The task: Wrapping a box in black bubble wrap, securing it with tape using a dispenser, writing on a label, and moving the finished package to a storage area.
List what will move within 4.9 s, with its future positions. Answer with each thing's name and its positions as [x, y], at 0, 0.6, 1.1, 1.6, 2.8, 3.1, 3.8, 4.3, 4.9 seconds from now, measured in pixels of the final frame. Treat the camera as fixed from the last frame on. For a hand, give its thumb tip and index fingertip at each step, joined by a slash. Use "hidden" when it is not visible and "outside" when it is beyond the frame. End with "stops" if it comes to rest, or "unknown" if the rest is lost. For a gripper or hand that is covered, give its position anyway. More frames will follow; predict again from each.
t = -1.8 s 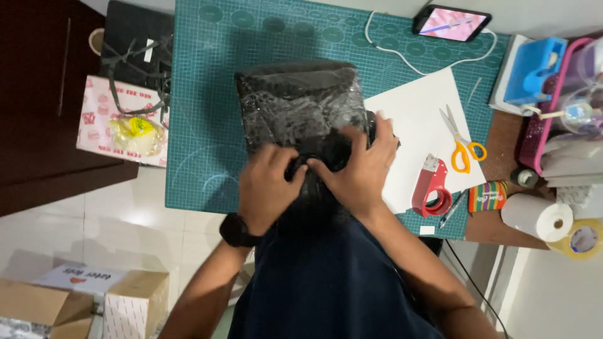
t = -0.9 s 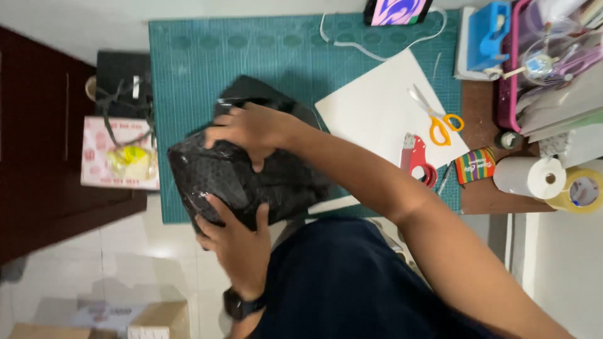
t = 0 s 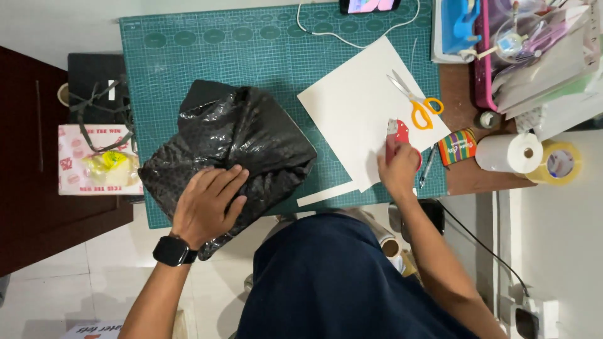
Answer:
box wrapped in black bubble wrap: [231, 162] [219, 169] [207, 181] [208, 177] [229, 169] [232, 168] [228, 175] [213, 182] [213, 182]
red tape dispenser: [399, 143] [368, 102] [236, 121] [275, 174] [346, 196] [326, 153] [325, 224] [273, 252] [263, 214]
left hand: [246, 195]/[248, 172] [244, 192]/[250, 169] [239, 191]/[240, 172] [244, 192]/[244, 173] [251, 195]/[250, 176] [249, 191]/[249, 174] [242, 186]/[241, 174] [246, 226]/[254, 231] [202, 83]/[199, 99]
right hand: [378, 159]/[396, 148] [369, 120]/[379, 92] [226, 123]/[232, 105] [277, 211]/[290, 178] [315, 219]/[336, 191] [293, 186]/[325, 151] [321, 246]/[331, 219] [288, 274]/[274, 257] [264, 246]/[268, 200]

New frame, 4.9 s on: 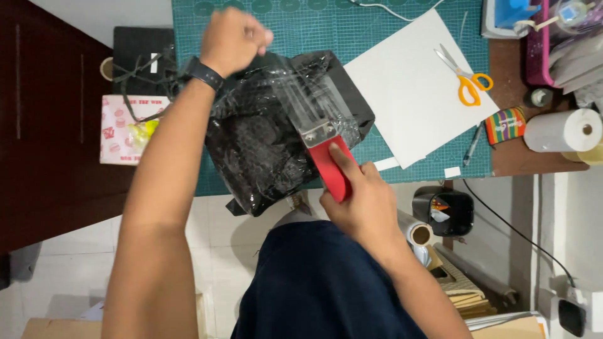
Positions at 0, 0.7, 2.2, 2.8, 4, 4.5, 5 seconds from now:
box wrapped in black bubble wrap: [283, 127] [290, 123] [292, 123] [296, 120] [300, 120] [287, 129] [290, 126]
red tape dispenser: [330, 162] [361, 215] [348, 159] [364, 192] [393, 160] [382, 147] [413, 183]
left hand: [267, 33]/[262, 51] [308, 75]/[301, 48] [295, 49]/[287, 52] [341, 53]/[333, 24] [331, 63]/[341, 73] [317, 46]/[293, 2] [361, 65]/[347, 71]
right hand: [329, 195]/[335, 148] [368, 248]/[367, 201] [349, 191]/[356, 148] [368, 223]/[366, 181] [393, 194]/[397, 153] [382, 178]/[387, 139] [410, 203]/[410, 169]

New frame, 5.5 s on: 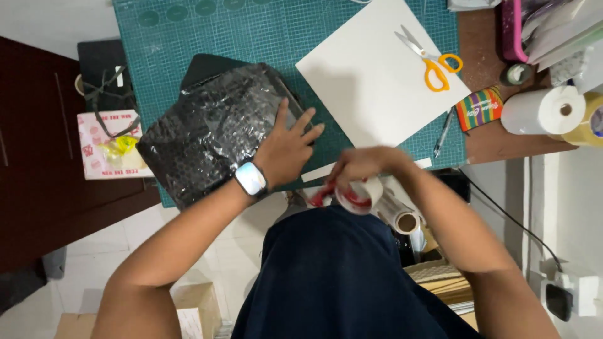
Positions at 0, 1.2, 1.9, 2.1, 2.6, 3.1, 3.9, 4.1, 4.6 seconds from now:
box wrapped in black bubble wrap: [224, 134] [208, 156] [223, 146] [203, 162] [209, 153] [209, 153] [224, 143] [230, 145] [218, 145]
red tape dispenser: [347, 193] [214, 217] [247, 241] [249, 241] [250, 268] [198, 255] [235, 254] [234, 233] [374, 143]
left hand: [317, 158]/[322, 148] [185, 74]/[184, 79] [215, 100]/[207, 71] [223, 141]/[226, 148] [258, 224]/[273, 208] [195, 169]/[205, 171] [195, 95]/[193, 84] [200, 97]/[198, 94] [255, 201]/[269, 177]
right hand: [338, 188]/[328, 186] [249, 231]/[249, 191] [280, 264]/[280, 221] [274, 246]/[275, 213] [288, 279]/[284, 248] [246, 261]/[238, 229] [266, 275]/[266, 229] [267, 253]/[263, 223] [370, 163]/[383, 139]

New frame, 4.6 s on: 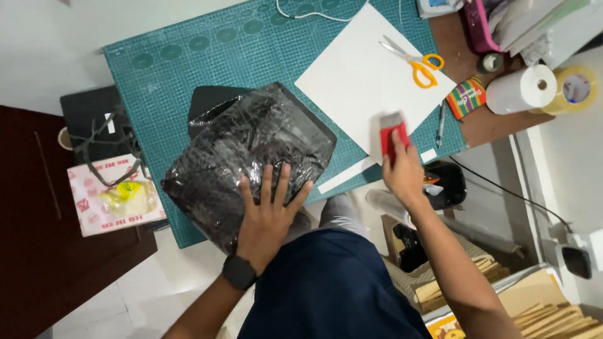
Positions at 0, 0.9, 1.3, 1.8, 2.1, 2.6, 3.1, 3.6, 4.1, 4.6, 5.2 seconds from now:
box wrapped in black bubble wrap: [250, 162] [258, 167] [261, 154] [290, 149] [290, 138] [294, 137] [293, 145] [285, 135] [273, 115] [277, 119] [277, 133]
red tape dispenser: [393, 137] [403, 121] stops
left hand: [291, 214]/[310, 183] [169, 174]/[187, 165] [172, 173]/[184, 156] [189, 174]/[192, 147] [203, 209]/[172, 172] [332, 293]/[318, 251] [284, 270]/[298, 262] [263, 153]/[255, 156] [257, 142]/[250, 133] [296, 163]/[287, 136] [288, 160]/[286, 130]
right hand: [386, 159]/[393, 134] [313, 78]/[299, 86] [376, 41]/[364, 58] [369, 49]/[353, 47] [406, 70]/[397, 43] [370, 203]/[362, 194] [362, 221]/[354, 211] [316, 201]/[306, 181] [263, 137]/[263, 133] [275, 135]/[282, 136] [371, 63]/[373, 52]

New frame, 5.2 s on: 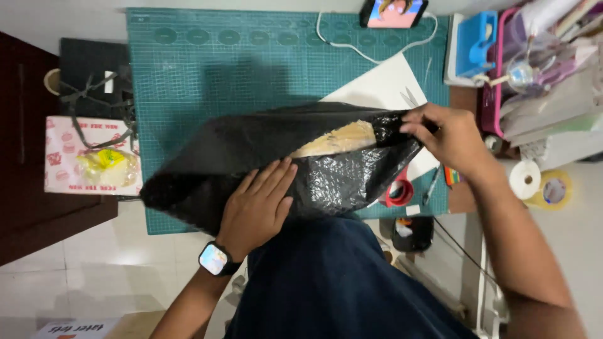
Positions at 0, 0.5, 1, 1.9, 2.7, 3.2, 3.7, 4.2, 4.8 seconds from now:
box wrapped in black bubble wrap: [287, 165] [287, 165] [287, 173] [292, 168] [304, 176] [309, 173] [302, 181] [288, 193] [288, 188]
red tape dispenser: [399, 189] [399, 189] [399, 189] [399, 189] [399, 189] [401, 177] [456, 174] [267, 161] [334, 240]
left hand: [291, 194]/[296, 165] [284, 191]/[291, 164] [287, 194]/[288, 181] [277, 180]/[268, 189] [303, 203]/[293, 188] [300, 201]/[296, 192] [297, 203]/[294, 196] [287, 209]/[290, 202] [284, 207]/[285, 200]
right hand: [395, 127]/[400, 118] [292, 150]/[284, 141] [296, 179]/[284, 168] [289, 238]/[285, 174] [323, 209]/[300, 187] [385, 193]/[404, 181] [455, 188]/[469, 180] [266, 171]/[266, 133] [335, 274]/[340, 235]

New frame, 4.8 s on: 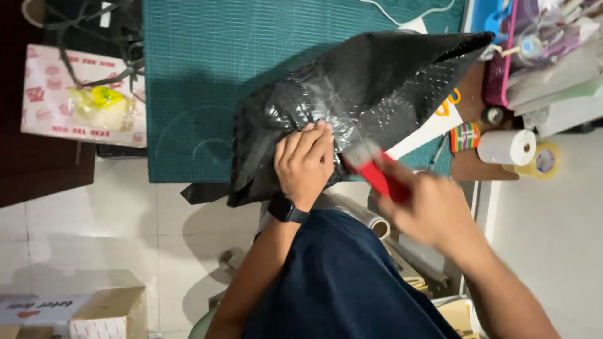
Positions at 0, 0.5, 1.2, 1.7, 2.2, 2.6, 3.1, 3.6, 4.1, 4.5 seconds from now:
box wrapped in black bubble wrap: [334, 113] [354, 110] [375, 105] [345, 114] [347, 103] [350, 105] [344, 109] [341, 97] [318, 113] [338, 110]
red tape dispenser: [377, 171] [381, 193] [429, 123] [422, 130] stops
left hand: [327, 135]/[330, 128] [345, 141]/[344, 130] [418, 128]/[411, 88] [415, 112]/[409, 75] [407, 110]/[400, 89] [380, 101]/[383, 92] [373, 74]/[368, 66] [380, 90]/[377, 66] [365, 111]/[354, 100] [377, 103]/[369, 79]
right hand: [380, 201]/[381, 167] [384, 215]/[385, 187] [417, 139]/[427, 120] [422, 62]/[428, 50] [427, 74]/[425, 54] [396, 100]/[391, 74] [393, 99]/[386, 76] [390, 112]/[383, 88] [298, 66]/[296, 66] [433, 111]/[441, 114]

